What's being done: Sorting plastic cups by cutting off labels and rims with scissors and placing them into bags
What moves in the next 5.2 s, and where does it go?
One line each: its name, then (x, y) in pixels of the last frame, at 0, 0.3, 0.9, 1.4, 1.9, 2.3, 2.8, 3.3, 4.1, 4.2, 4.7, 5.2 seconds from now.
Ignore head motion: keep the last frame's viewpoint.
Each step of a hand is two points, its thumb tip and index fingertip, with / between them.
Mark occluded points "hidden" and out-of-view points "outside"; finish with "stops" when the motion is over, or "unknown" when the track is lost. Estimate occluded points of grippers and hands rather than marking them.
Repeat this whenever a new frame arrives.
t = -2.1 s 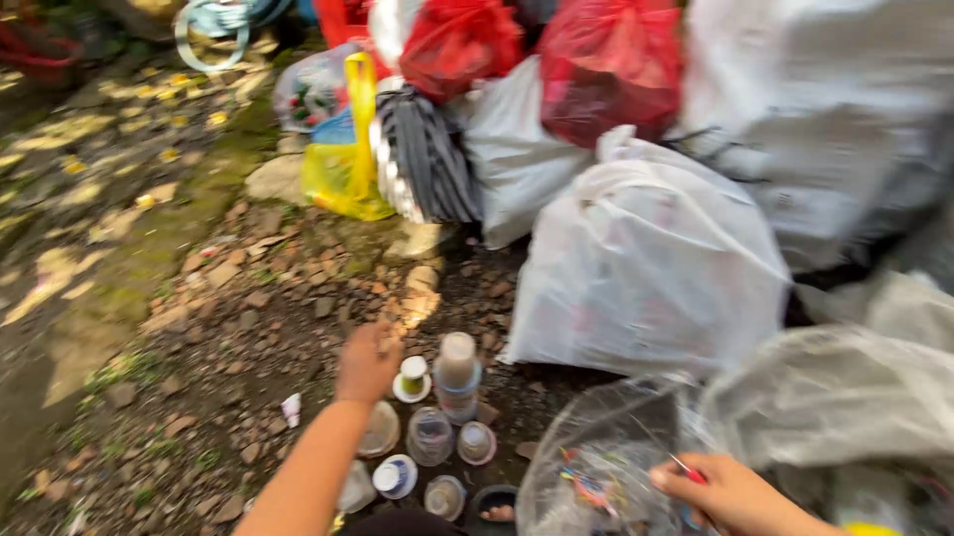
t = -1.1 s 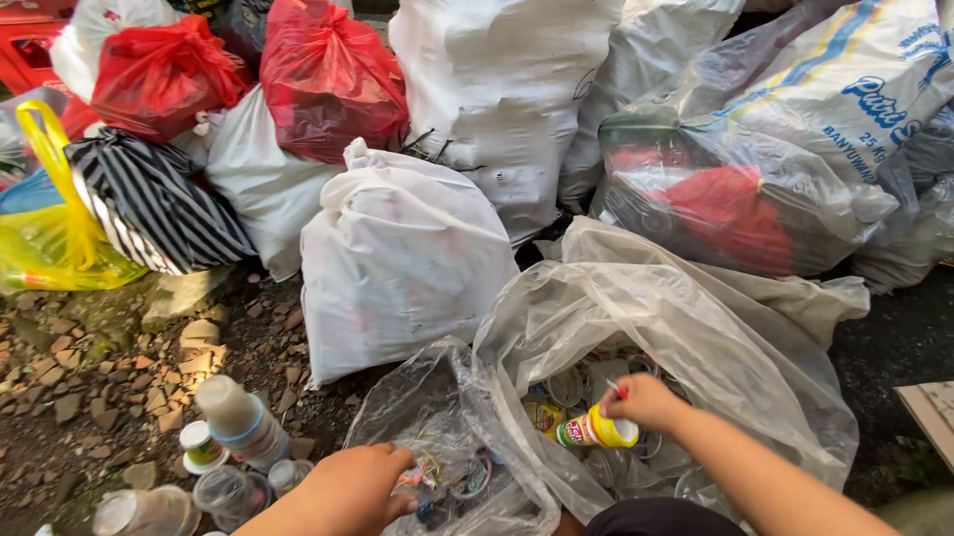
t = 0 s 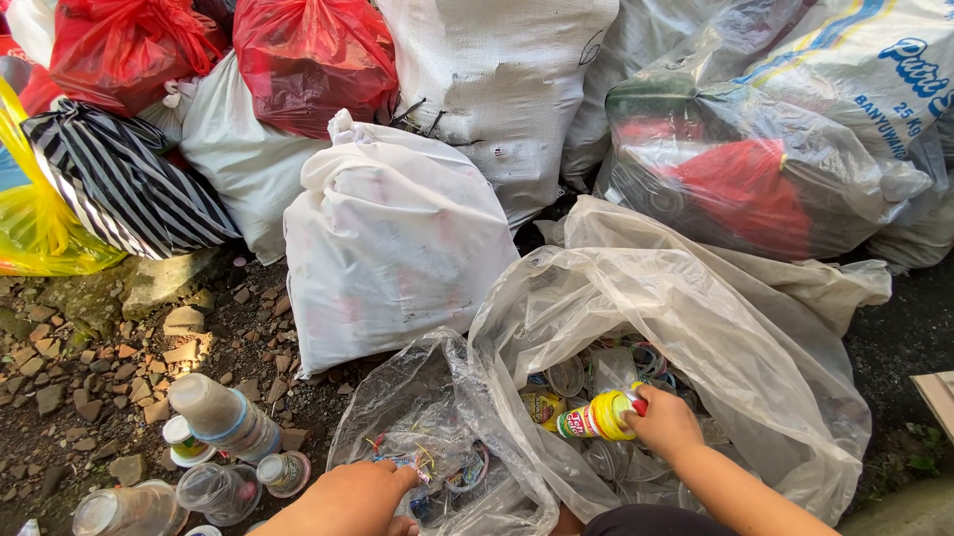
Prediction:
red-handled knife: (638, 404) (669, 370) (501, 448) (488, 451) (484, 443) (484, 448) (485, 450) (474, 455) (505, 483) (503, 482) (476, 450) (456, 440)
Teh Gelas plastic cup: (620, 411) (638, 384) (434, 518) (421, 476) (413, 489) (422, 499) (421, 507) (417, 512) (411, 503) (418, 506) (427, 511) (427, 496)
stack of yellow-rimmed Teh Gelas cups: (589, 421) (610, 430) stops
left hand: (407, 534)/(408, 487) (409, 526)/(406, 481) (439, 468)/(464, 435) (420, 433)/(431, 420) (429, 454)/(425, 419) (421, 436)/(434, 438) (422, 445)/(434, 445) (419, 444)/(431, 447) (417, 444)/(429, 442) (419, 445)/(431, 446) (419, 451)/(435, 449) (418, 438)/(436, 428)
right hand: (630, 419)/(640, 401) (659, 393)/(663, 374) (473, 490)/(465, 447) (476, 462)/(445, 404) (481, 454)/(446, 427) (473, 464)/(440, 423) (475, 457)/(445, 429) (472, 460)/(439, 430) (476, 449)/(436, 431) (472, 461)/(434, 425) (466, 465)/(439, 432) (458, 455)/(435, 423)

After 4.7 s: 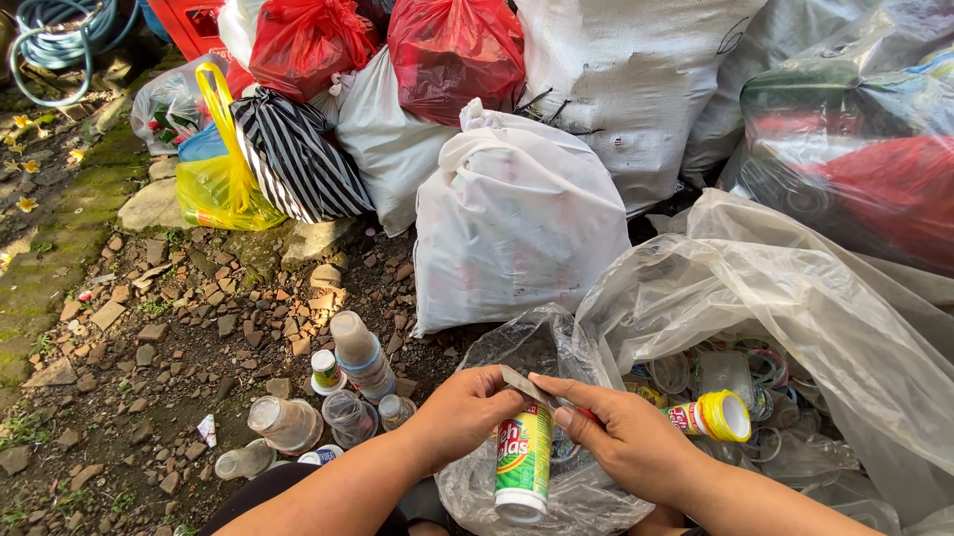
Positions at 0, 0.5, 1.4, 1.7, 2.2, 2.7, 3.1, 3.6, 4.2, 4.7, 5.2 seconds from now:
red-handled knife: (574, 411) (555, 399) (570, 398) (565, 402) (558, 389) (612, 392) (574, 392) (567, 403) (561, 405) (546, 388) (612, 427)
Teh Gelas plastic cup: (523, 457) (524, 444) (524, 438) (519, 441) (526, 436) (517, 418) (524, 423) (510, 438) (519, 443) (528, 440) (522, 428)
left hand: (521, 403)/(534, 404) (520, 392)/(536, 387) (515, 386)/(528, 392) (520, 388)/(533, 391) (522, 389)/(527, 393) (499, 368)/(512, 376) (499, 368)/(513, 379) (512, 380)/(517, 387) (517, 391)/(527, 398) (515, 392)/(524, 395) (503, 379)/(513, 389)
right hand: (564, 421)/(539, 390) (557, 411)/(535, 382) (566, 405)/(537, 375) (564, 409)/(535, 381) (562, 395)/(541, 372) (596, 360)/(574, 345) (568, 392)/(537, 362) (567, 404)/(534, 383) (563, 411)/(531, 391) (551, 399)/(531, 381) (578, 383)/(548, 361)

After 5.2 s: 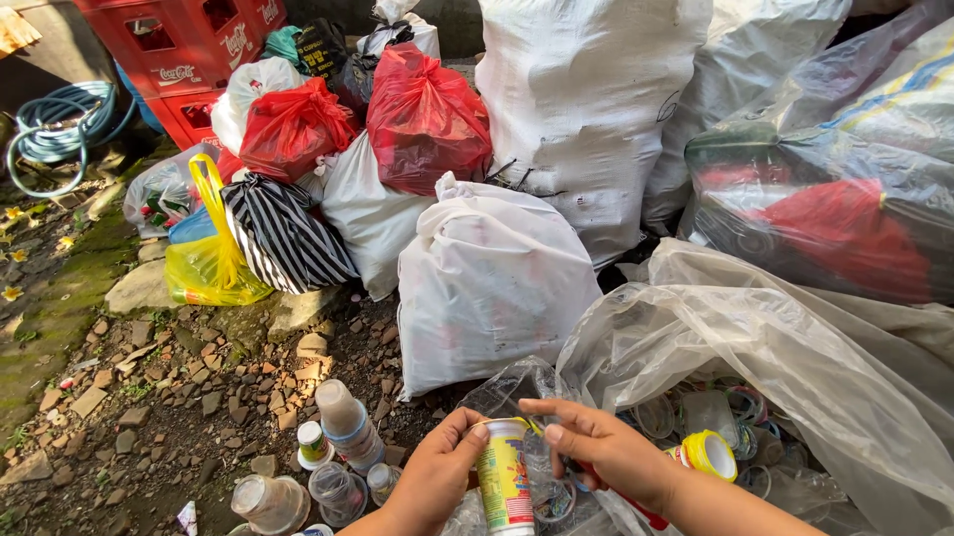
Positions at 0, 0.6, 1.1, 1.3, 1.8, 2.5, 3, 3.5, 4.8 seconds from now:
red-handled knife: (587, 469) (533, 449) (585, 439) (585, 464) (542, 449) (538, 451) (568, 420) (539, 449) (547, 444)
left hand: (482, 430)/(493, 439) (496, 439)/(508, 440) (489, 438)/(501, 440) (482, 427)/(494, 437) (490, 436)/(500, 446) (498, 437)/(512, 436) (491, 433)/(504, 430) (496, 443)/(507, 439) (492, 429)/(503, 440)
right hand: (551, 428)/(524, 409) (536, 458)/(511, 441) (558, 416)/(543, 404) (550, 424)/(524, 407) (540, 453)/(512, 433) (538, 459)/(510, 437) (561, 418)/(543, 404) (541, 460)/(512, 435) (546, 455)/(517, 431)

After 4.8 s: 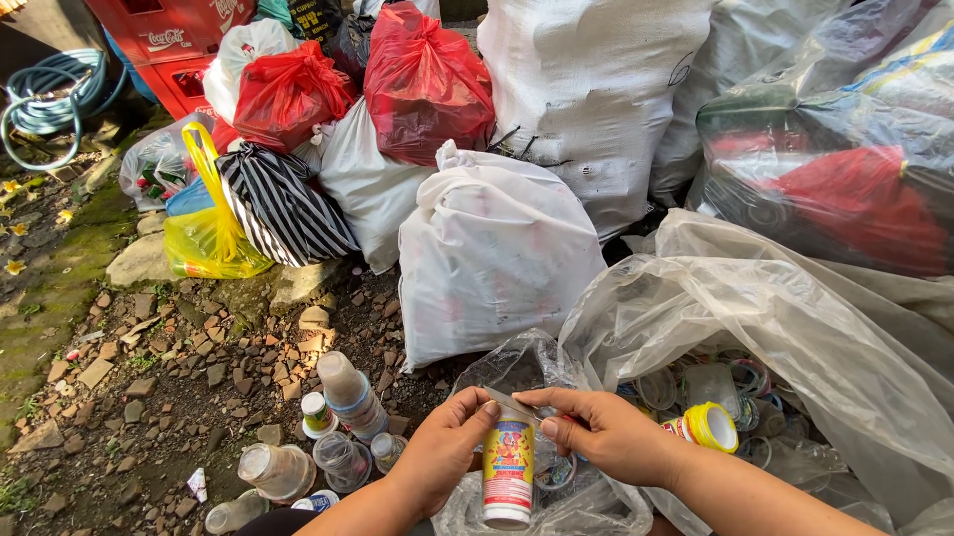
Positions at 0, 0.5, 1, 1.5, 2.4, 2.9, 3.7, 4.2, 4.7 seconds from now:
red-handled knife: (552, 420) (562, 400) (549, 417) (543, 420) (597, 428) (551, 419) (563, 390) (587, 439) (580, 433)
Teh Gelas plastic cup: (508, 466) (511, 454) (511, 454) (512, 465) (510, 441) (513, 455) stops
left hand: (496, 404)/(507, 416) (492, 405)/(504, 400) (492, 398)/(503, 407) (498, 405)/(512, 412) (482, 393)/(498, 394) (490, 404)/(503, 404) (498, 406)/(507, 409) (484, 395)/(498, 401) (489, 397)/(499, 407)
right hand: (551, 430)/(521, 406) (560, 405)/(541, 387) (547, 422)/(520, 393) (544, 431)/(517, 405) (564, 392)/(538, 364) (550, 420)/(521, 398) (555, 392)/(538, 373) (549, 405)/(520, 380) (549, 416)/(520, 394)

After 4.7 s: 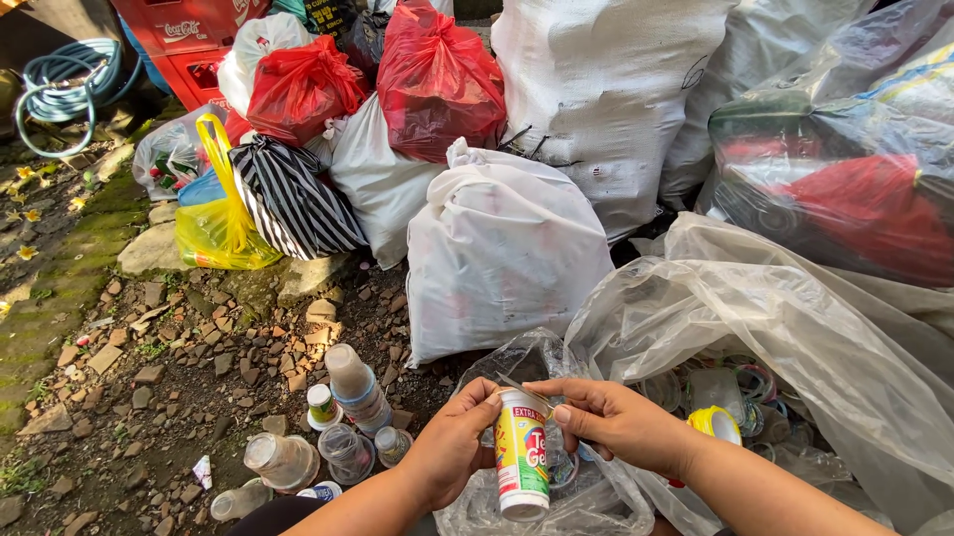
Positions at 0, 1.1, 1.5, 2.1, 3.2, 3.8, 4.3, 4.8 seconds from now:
red-handled knife: (589, 433) (606, 426) (607, 442) (565, 423) (596, 448) (600, 437) (538, 443) (549, 439)
Teh Gelas plastic cup: (522, 453) (515, 451) (518, 444) (510, 465) (515, 455) (505, 427) (481, 398) (487, 408)
left hand: (498, 394)/(507, 405) (497, 398)/(510, 396) (490, 390)/(505, 395) (506, 402)/(520, 411) (502, 401)/(517, 396) (513, 414)/(491, 373) (517, 423)/(459, 367) (517, 442)/(490, 366)
right hand: (558, 415)/(529, 392) (574, 390)/(547, 372) (568, 407)/(537, 385) (561, 423)/(529, 402) (562, 415)/(529, 393) (568, 395)/(532, 377) (542, 449)/(519, 394) (541, 451)/(520, 398)

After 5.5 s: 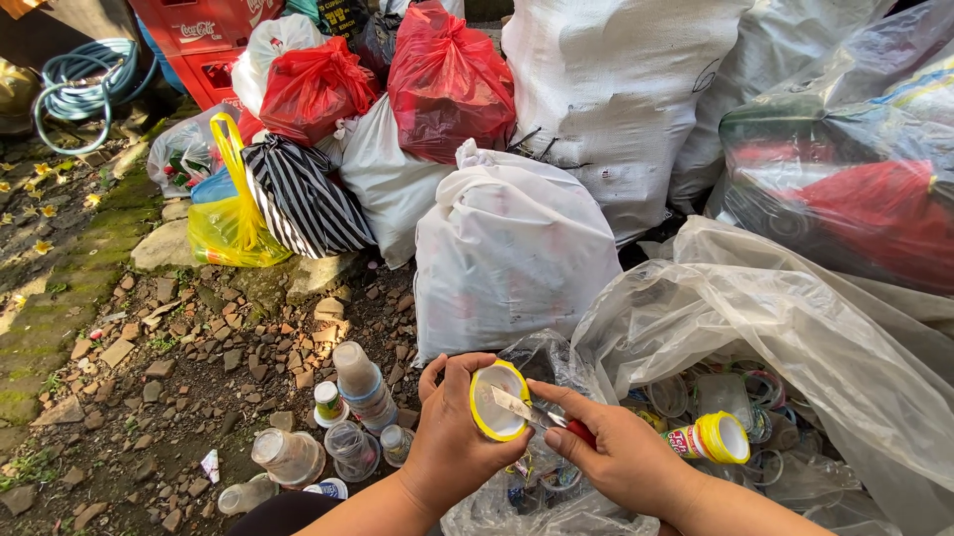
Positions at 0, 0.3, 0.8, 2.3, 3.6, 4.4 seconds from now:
red-handled knife: (563, 424) (564, 422) (566, 426) (568, 423) (590, 396) (572, 422)
Teh Gelas plastic cup: (496, 404) (496, 404) (501, 412) (498, 406) (512, 416) (521, 414)
left hand: (525, 434)/(493, 364) (522, 440)/(496, 367) (518, 441)/(503, 374) (525, 444)/(493, 371) (530, 464)/(519, 378) (511, 452)/(512, 380)
right hand: (555, 443)/(531, 394) (560, 441)/(530, 394) (561, 446)/(536, 398) (559, 440)/(530, 394) (585, 396)/(569, 366) (575, 429)/(546, 390)

